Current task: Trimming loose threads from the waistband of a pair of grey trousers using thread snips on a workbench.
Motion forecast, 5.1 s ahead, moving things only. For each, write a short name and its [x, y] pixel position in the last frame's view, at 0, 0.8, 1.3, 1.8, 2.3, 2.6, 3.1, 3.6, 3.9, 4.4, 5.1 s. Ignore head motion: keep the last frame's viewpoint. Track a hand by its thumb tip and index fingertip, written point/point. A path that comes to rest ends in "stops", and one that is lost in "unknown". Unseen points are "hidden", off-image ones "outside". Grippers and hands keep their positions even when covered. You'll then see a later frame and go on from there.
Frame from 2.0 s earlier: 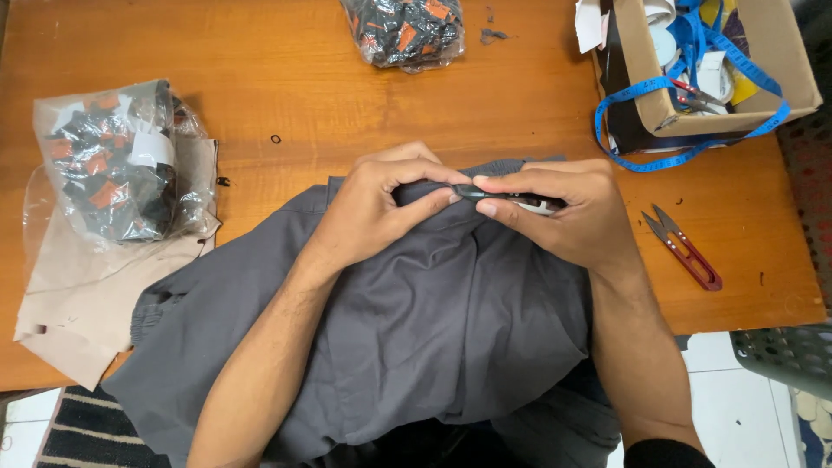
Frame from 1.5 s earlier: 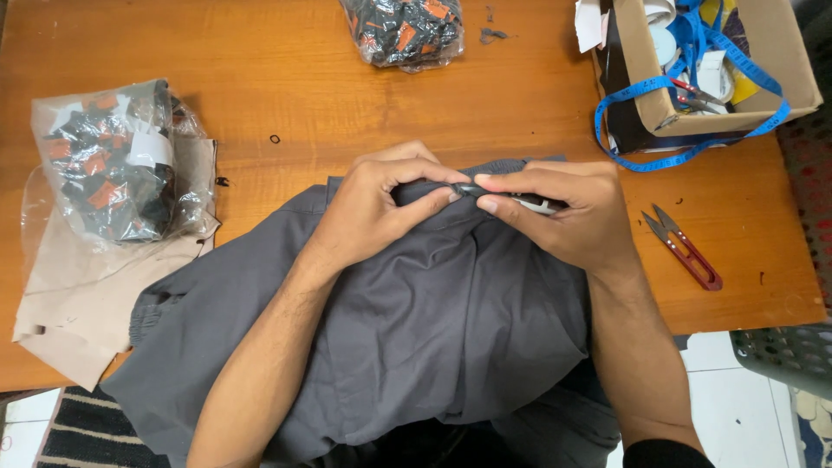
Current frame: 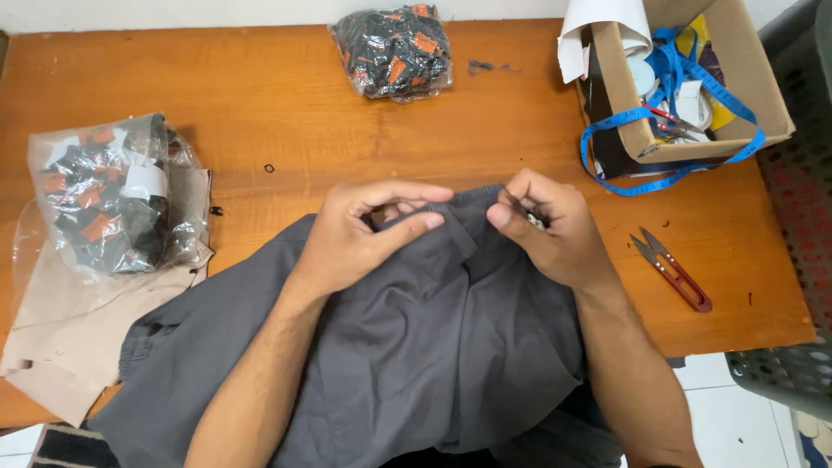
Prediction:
grey trousers: [390, 341] [392, 339] [398, 339] [397, 343] [395, 343] [397, 343] [396, 345] [398, 343] [410, 343] [386, 346] [393, 333]
black thread snips: [523, 209] [492, 219] [528, 222] [534, 207] [527, 205] [529, 201] [517, 201] [500, 208] [694, 111] [509, 175] [511, 197]
left hand: [440, 221]/[445, 195] [397, 186]/[420, 176] [443, 220]/[434, 191] [436, 223]/[430, 196] [452, 238]/[460, 214] [450, 228]/[459, 233] [452, 230]/[459, 219] [424, 199]/[424, 199] [484, 116]/[469, 136] [432, 218]/[442, 203] [445, 221]/[445, 207]
right hand: [494, 207]/[504, 220] [425, 220]/[472, 218] [444, 213]/[508, 219] [461, 214]/[515, 210] [482, 224]/[510, 213] [487, 230]/[512, 215] [468, 231]/[502, 207] [434, 229]/[485, 212] [524, 142]/[642, 115] [461, 217]/[496, 188] [500, 189]/[486, 173]

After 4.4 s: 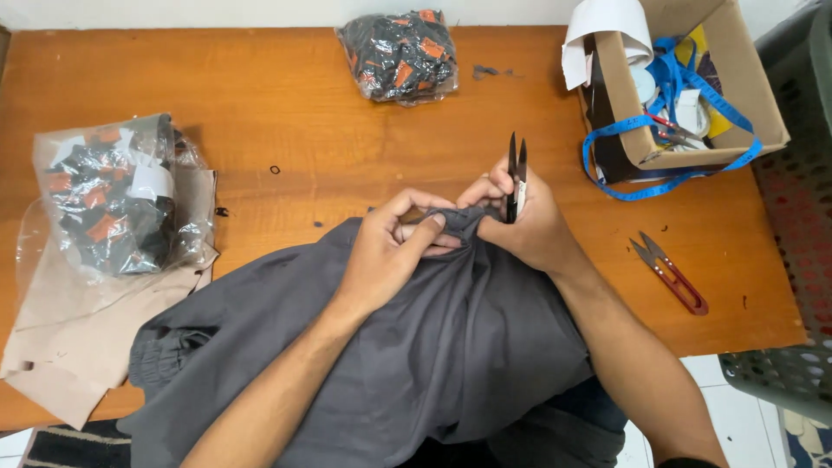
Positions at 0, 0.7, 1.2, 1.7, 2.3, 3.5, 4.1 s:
grey trousers: [397, 344] [403, 331] stops
black thread snips: [516, 179] [519, 200] [519, 215] [518, 218] [519, 216] [519, 237] [501, 224]
left hand: [442, 220]/[452, 206] [455, 223]/[454, 210] [456, 224]/[464, 211] [457, 225]/[465, 212] [457, 227]/[465, 213] [456, 231]/[474, 240] [452, 229]/[456, 213]
right hand: [469, 219]/[504, 191] [509, 192]/[494, 177] [487, 225]/[483, 208] [486, 225]/[479, 210] [487, 223]/[480, 210] [494, 251]/[486, 230] [472, 237]/[475, 227]

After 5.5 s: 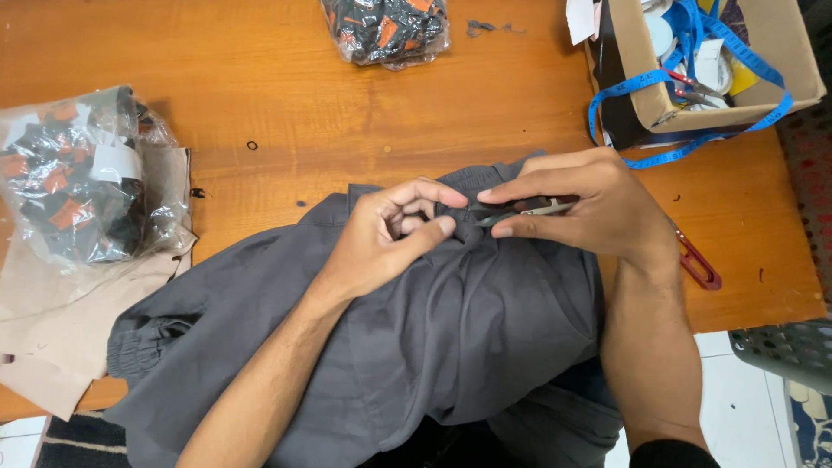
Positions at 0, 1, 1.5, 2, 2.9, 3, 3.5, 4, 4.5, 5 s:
black thread snips: [525, 209] [529, 224] [524, 188] [507, 198] [507, 201] [508, 201] [508, 205] [506, 206] [517, 198] [504, 196]
left hand: [447, 225]/[455, 202] [453, 249]/[470, 211] [445, 207]/[438, 184] [439, 202]/[434, 189] [443, 203]/[436, 192] [443, 203]/[437, 192] [445, 205]/[439, 193] [445, 205]/[441, 193] [444, 203]/[441, 190] [438, 199]/[445, 183]
right hand: [486, 223]/[481, 200] [498, 242]/[492, 223] [473, 197]/[477, 168] [468, 203]/[472, 181] [476, 200]/[475, 185] [477, 198]/[476, 186] [483, 199]/[479, 188] [486, 196]/[477, 190] [489, 191]/[485, 179] [467, 212]/[473, 189]

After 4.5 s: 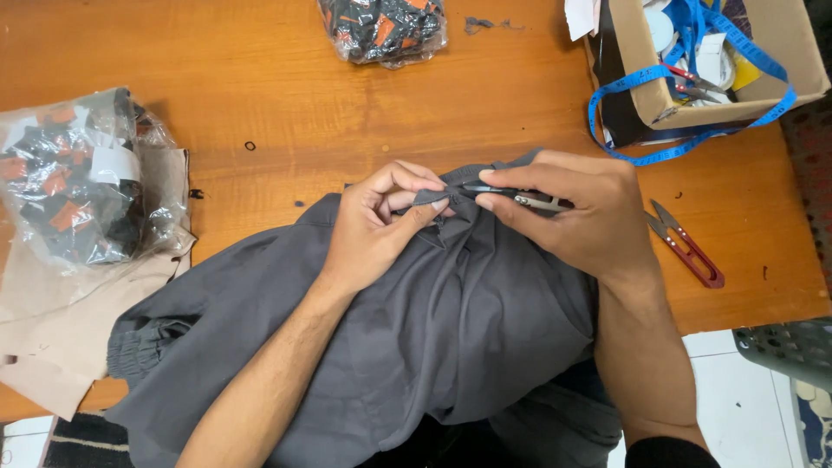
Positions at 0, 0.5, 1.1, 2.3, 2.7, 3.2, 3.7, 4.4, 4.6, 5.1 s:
black thread snips: [515, 196] [502, 195] [496, 195] [482, 203] [487, 192] [505, 197] stops
left hand: [442, 201]/[438, 189] [435, 198]/[442, 182] [432, 205]/[431, 169] [429, 203]/[428, 198] [435, 203]/[441, 189] [428, 200]/[433, 194] stops
right hand: [486, 189]/[482, 177] [464, 210]/[471, 188] [459, 202]/[468, 188] [447, 207]/[452, 191] [462, 199]/[449, 194] [471, 195]/[462, 175] [459, 194]/[454, 181] [471, 196]/[464, 184] [462, 200]/[456, 188] [464, 198]/[457, 190]

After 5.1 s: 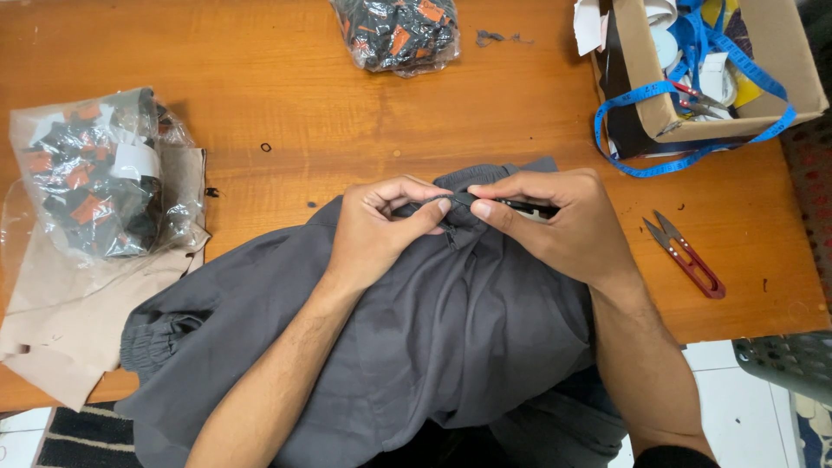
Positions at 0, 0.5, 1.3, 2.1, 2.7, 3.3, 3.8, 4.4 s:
black thread snips: [515, 205] [518, 207] [514, 208] [513, 201] [517, 187] [511, 187] [537, 189] [521, 201]
left hand: [448, 209]/[446, 195] [448, 211]/[448, 196] [449, 212]/[448, 198] [454, 213]/[455, 196] [436, 191]/[444, 177] [455, 193]/[461, 179] [452, 198]/[454, 194] [452, 192]/[453, 168]
right hand: [477, 201]/[471, 193] [478, 200]/[471, 195] [474, 203]/[468, 194] [471, 225]/[475, 184] [477, 190]/[489, 179] [475, 193]/[485, 182] [496, 185]/[498, 159] [476, 196]/[484, 173]

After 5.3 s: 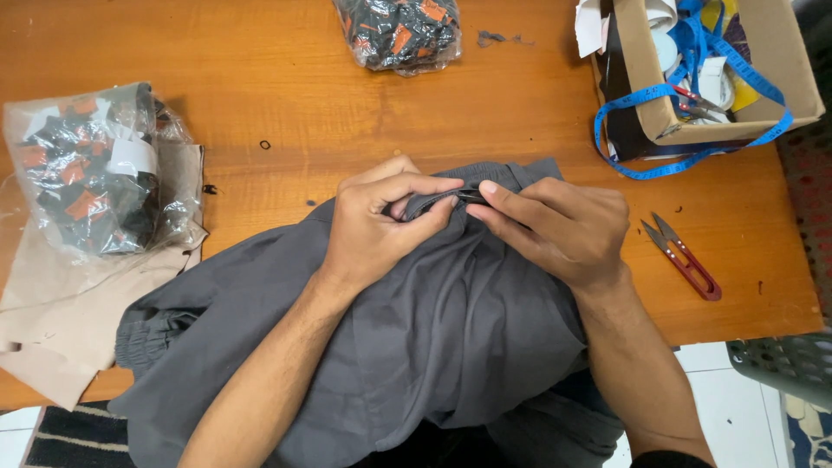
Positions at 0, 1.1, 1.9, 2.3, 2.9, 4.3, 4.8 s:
black thread snips: [501, 203] [502, 203] [504, 206] [505, 206] [505, 206] [509, 200] [535, 194]
right hand: [487, 183]/[488, 172] [487, 186]/[492, 171] [489, 180]/[492, 173] [483, 198]/[495, 173] [486, 186]/[489, 175] [457, 212]/[466, 183] [496, 198]/[500, 154]

